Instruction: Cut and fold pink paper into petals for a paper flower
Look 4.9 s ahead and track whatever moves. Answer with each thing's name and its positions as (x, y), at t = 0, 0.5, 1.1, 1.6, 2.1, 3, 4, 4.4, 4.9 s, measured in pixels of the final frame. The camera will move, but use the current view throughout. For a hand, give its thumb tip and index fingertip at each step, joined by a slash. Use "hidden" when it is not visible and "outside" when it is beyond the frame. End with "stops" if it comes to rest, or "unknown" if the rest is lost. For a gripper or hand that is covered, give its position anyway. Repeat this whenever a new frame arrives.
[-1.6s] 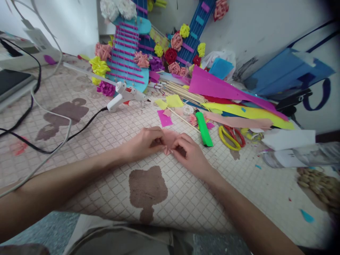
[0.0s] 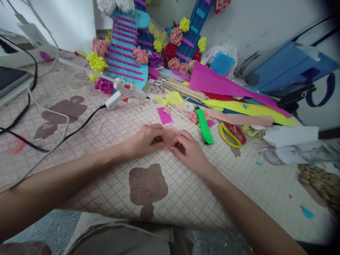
small pale pink paper square: (169, 137) (169, 137) (169, 137) (169, 136) (169, 136) (172, 136) (169, 138) (169, 137) (168, 148)
left hand: (166, 143)/(165, 146) (167, 145)/(165, 144) (165, 144)/(164, 146) (165, 146)/(165, 146) (165, 151)/(165, 147) (168, 148)/(168, 150) (168, 146)/(171, 125) (167, 145)/(171, 123) (161, 146)/(166, 139)
right hand: (173, 146)/(173, 148) (172, 146)/(172, 148) (172, 146)/(173, 148) (171, 147)/(171, 148) (170, 148)/(171, 148) (176, 145)/(177, 143) (176, 133)/(177, 128) (178, 133)/(180, 133) (176, 142)/(174, 125)

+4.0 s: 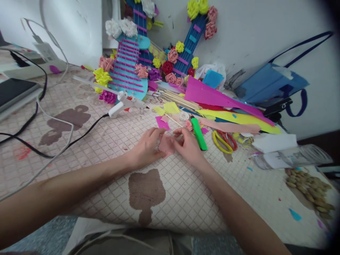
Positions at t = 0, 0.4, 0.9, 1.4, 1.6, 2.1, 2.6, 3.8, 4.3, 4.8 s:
small pale pink paper square: (166, 145) (167, 144) (166, 153) (161, 155) (161, 155) (161, 154) (159, 152) (169, 151) (170, 149) (169, 152)
left hand: (165, 152)/(168, 133) (165, 152)/(168, 131) (159, 152)/(164, 145) (156, 157)/(152, 157) (156, 158)/(152, 157) (155, 158)/(153, 156) (156, 153)/(152, 153) (165, 143)/(164, 139) (168, 160)/(171, 147) (164, 157)/(166, 154)
right hand: (173, 140)/(174, 135) (174, 140)/(176, 140) (173, 148)/(171, 133) (169, 139)/(167, 137) (163, 137)/(165, 136) (166, 117)/(169, 118) (168, 115)/(168, 116) (182, 154)/(172, 151) (175, 153)/(174, 155) (178, 161)/(174, 162)

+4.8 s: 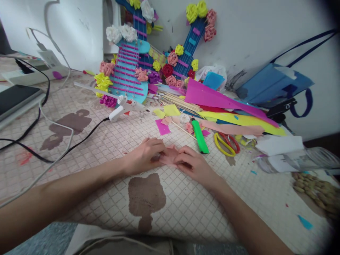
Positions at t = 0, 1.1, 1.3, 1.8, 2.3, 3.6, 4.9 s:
left hand: (164, 161)/(166, 158) (164, 165)/(165, 167) (164, 165)/(163, 166) (168, 161)/(166, 162) (164, 164)/(164, 164) (167, 164)/(167, 167) (168, 161)/(166, 161)

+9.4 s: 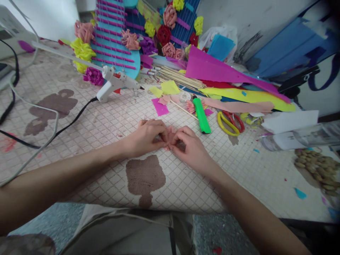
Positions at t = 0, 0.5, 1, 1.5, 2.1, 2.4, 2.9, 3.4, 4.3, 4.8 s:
left hand: (167, 143)/(163, 143) (165, 143)/(164, 145) (168, 147)/(164, 145) (166, 151)/(168, 141) (161, 146)/(164, 148) (161, 145)/(163, 148) (164, 142)/(164, 146) stops
right hand: (172, 146)/(174, 146) (171, 147)/(171, 146) (172, 152)/(172, 147) (173, 148)/(173, 145) (179, 150)/(176, 151) (178, 148)/(175, 149) (174, 147)/(173, 149) stops

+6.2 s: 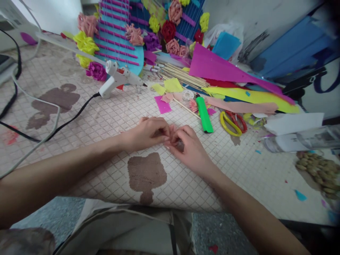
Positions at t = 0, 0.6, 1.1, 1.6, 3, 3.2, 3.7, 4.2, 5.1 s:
left hand: (169, 141)/(166, 141) (162, 137)/(167, 136) (169, 128)/(167, 128) (168, 125)/(167, 122) (160, 139)/(160, 142) (159, 139)/(159, 140) stops
right hand: (169, 145)/(172, 144) (179, 142)/(178, 140) (178, 130)/(178, 131) (177, 129)/(178, 129) (178, 142)/(177, 144) (178, 143)/(177, 143) (179, 142)/(180, 143) (180, 141)/(179, 142) (180, 141)/(177, 140)

